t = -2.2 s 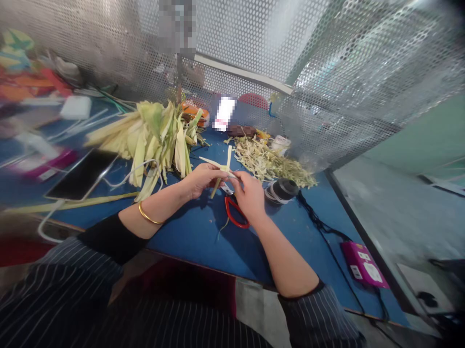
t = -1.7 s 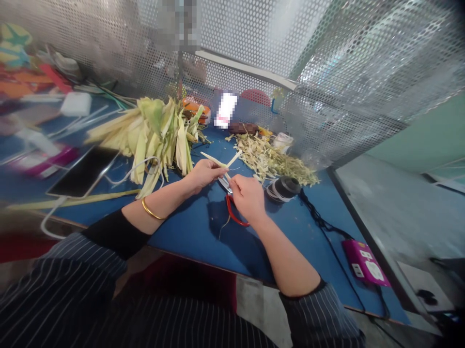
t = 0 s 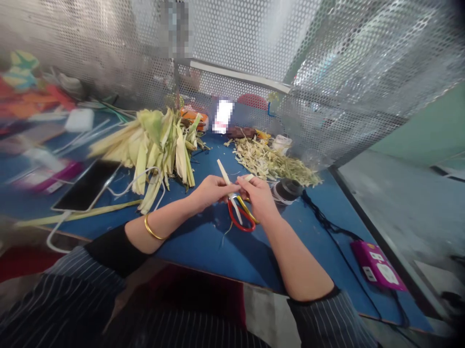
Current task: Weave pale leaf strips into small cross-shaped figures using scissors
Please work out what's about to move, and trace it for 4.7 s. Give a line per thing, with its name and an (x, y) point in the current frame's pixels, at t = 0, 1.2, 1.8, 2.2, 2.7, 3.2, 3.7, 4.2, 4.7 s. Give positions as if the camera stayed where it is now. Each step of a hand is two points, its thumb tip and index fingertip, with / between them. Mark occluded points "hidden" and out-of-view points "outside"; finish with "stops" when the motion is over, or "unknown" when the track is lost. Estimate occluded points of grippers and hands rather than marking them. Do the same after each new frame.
woven pale leaf-strip cross: (232, 190) (225, 169) (226, 173) (228, 173) (226, 178) (229, 196) (233, 200) (234, 189) (230, 179)
left hand: (240, 186)/(232, 196) (231, 174)/(232, 174) (230, 176)/(233, 173) (227, 178)/(228, 179) (231, 178)/(230, 178) (233, 199)/(224, 208) (235, 206)/(225, 213) (240, 185)/(229, 196) (232, 172)/(236, 181)
right hand: (239, 178)/(238, 183) (226, 187)/(222, 195) (223, 195)/(217, 200) (235, 184)/(234, 187) (227, 190)/(228, 200) (234, 188)/(233, 189) (235, 184)/(239, 195) (240, 179)/(238, 185) (250, 175)/(245, 177)

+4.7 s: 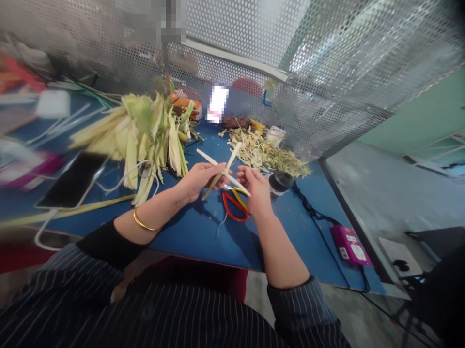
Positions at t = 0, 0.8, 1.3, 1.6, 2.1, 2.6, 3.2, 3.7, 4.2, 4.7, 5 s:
left hand: (228, 166)/(231, 174) (227, 169)/(228, 168) (226, 170)/(225, 173) (224, 167)/(227, 169) (227, 174)/(232, 175) (225, 174)/(226, 177) (230, 173)/(239, 173) (230, 174)/(234, 177) (229, 172)/(234, 178) (221, 156)/(229, 167) (230, 175)/(226, 182)
right hand: (245, 169)/(240, 170) (224, 179)/(222, 190) (229, 179)/(227, 182) (236, 172)/(230, 170) (226, 179)/(222, 176) (230, 179)/(228, 184) (230, 178)/(229, 177) (229, 178)/(226, 180) (228, 178)/(229, 183) (236, 175)/(235, 165) (239, 174)/(235, 177)

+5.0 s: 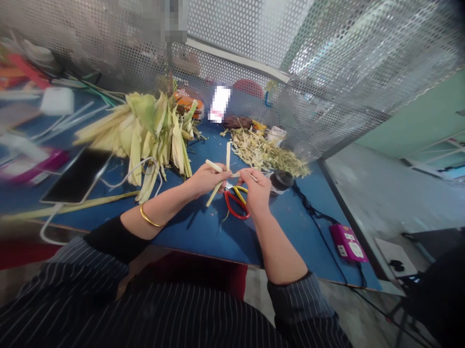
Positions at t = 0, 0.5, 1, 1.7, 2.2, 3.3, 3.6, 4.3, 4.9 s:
woven pale leaf-strip cross: (227, 174) (230, 182) (229, 183) (228, 191) (214, 163) (218, 163) (218, 162) (216, 160) (210, 156)
left hand: (234, 173)/(229, 180) (235, 183)/(233, 188) (231, 187)/(231, 192) (233, 194)/(233, 199) (218, 158)/(222, 162) (220, 160)/(224, 164) (219, 158)/(225, 163) (219, 157)/(223, 161) (215, 154)/(218, 155)
right hand: (242, 172)/(238, 175) (235, 174)/(234, 178) (235, 174)/(235, 168) (239, 174)/(236, 175) (243, 169)/(238, 171) (249, 168)/(243, 173) (247, 168)/(241, 173) (245, 170)/(239, 174) (250, 165)/(251, 156)

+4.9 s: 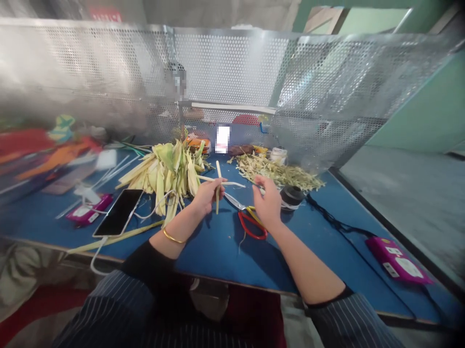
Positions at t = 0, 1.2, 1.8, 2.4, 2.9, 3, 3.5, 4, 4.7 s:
woven pale leaf-strip cross: (220, 183) (231, 191) (242, 205) (243, 205) (235, 185) (236, 184) (236, 188) (229, 188) (231, 188)
left hand: (224, 180)/(227, 181) (233, 185)/(237, 192) (251, 206)/(247, 213) (242, 209)/(247, 213) (240, 192)/(240, 182) (240, 194)/(241, 181) (236, 192)/(242, 186) (234, 187)/(235, 187) (234, 187)/(237, 186)
right hand: (256, 186)/(256, 177) (244, 193)/(242, 197) (245, 195)/(244, 200) (242, 204)/(239, 206) (246, 197)/(247, 194) (243, 197)/(244, 199) (249, 194)/(247, 198) (244, 200)/(243, 204) (255, 188)/(254, 186)

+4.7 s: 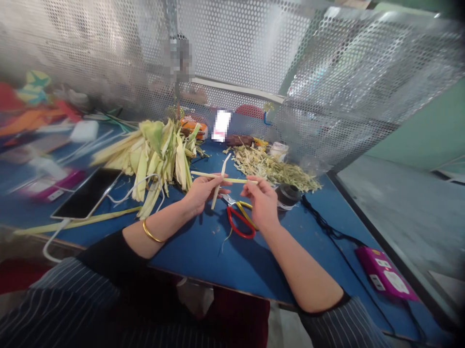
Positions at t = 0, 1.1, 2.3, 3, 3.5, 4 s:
woven pale leaf-strip cross: (222, 179) (243, 198) (226, 196) (225, 187) stops
left hand: (225, 177)/(229, 177) (227, 173)/(223, 170) (230, 189)/(233, 197) (231, 189)/(234, 187) (234, 193)/(235, 190) (235, 195)/(235, 188)
right hand: (249, 182)/(248, 179) (256, 177)/(252, 186) (241, 192)/(239, 193) (226, 204)/(219, 198) (229, 199)/(228, 200) (234, 192)/(236, 196)

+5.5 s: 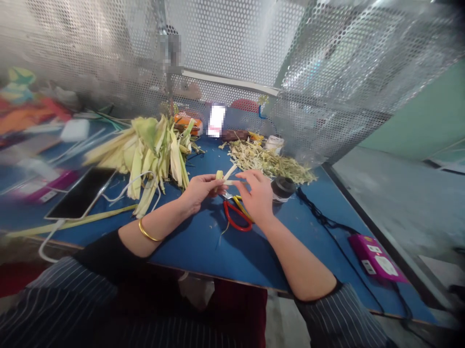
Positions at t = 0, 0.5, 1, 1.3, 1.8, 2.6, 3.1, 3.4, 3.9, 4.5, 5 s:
woven pale leaf-strip cross: (222, 179) (222, 179) (222, 178) (229, 181) (226, 180) (228, 186) (228, 186) (227, 184) (229, 190) (233, 202) (234, 201)
left hand: (227, 180)/(225, 181) (228, 181)/(226, 182) (226, 178)/(225, 176) (234, 187)/(235, 182) (229, 184)/(228, 178) (230, 187)/(227, 184) (228, 188)/(227, 186) (227, 188)/(227, 184) (231, 192)/(231, 190) (237, 207)/(235, 209) (240, 206)/(232, 214)
right hand: (237, 181)/(237, 178) (234, 190)/(231, 190) (231, 183)/(230, 183) (233, 182)/(239, 187) (237, 180)/(230, 184) (234, 190)/(229, 198) (232, 186)/(233, 197) (231, 186)/(232, 195) (232, 182)/(235, 186) stops

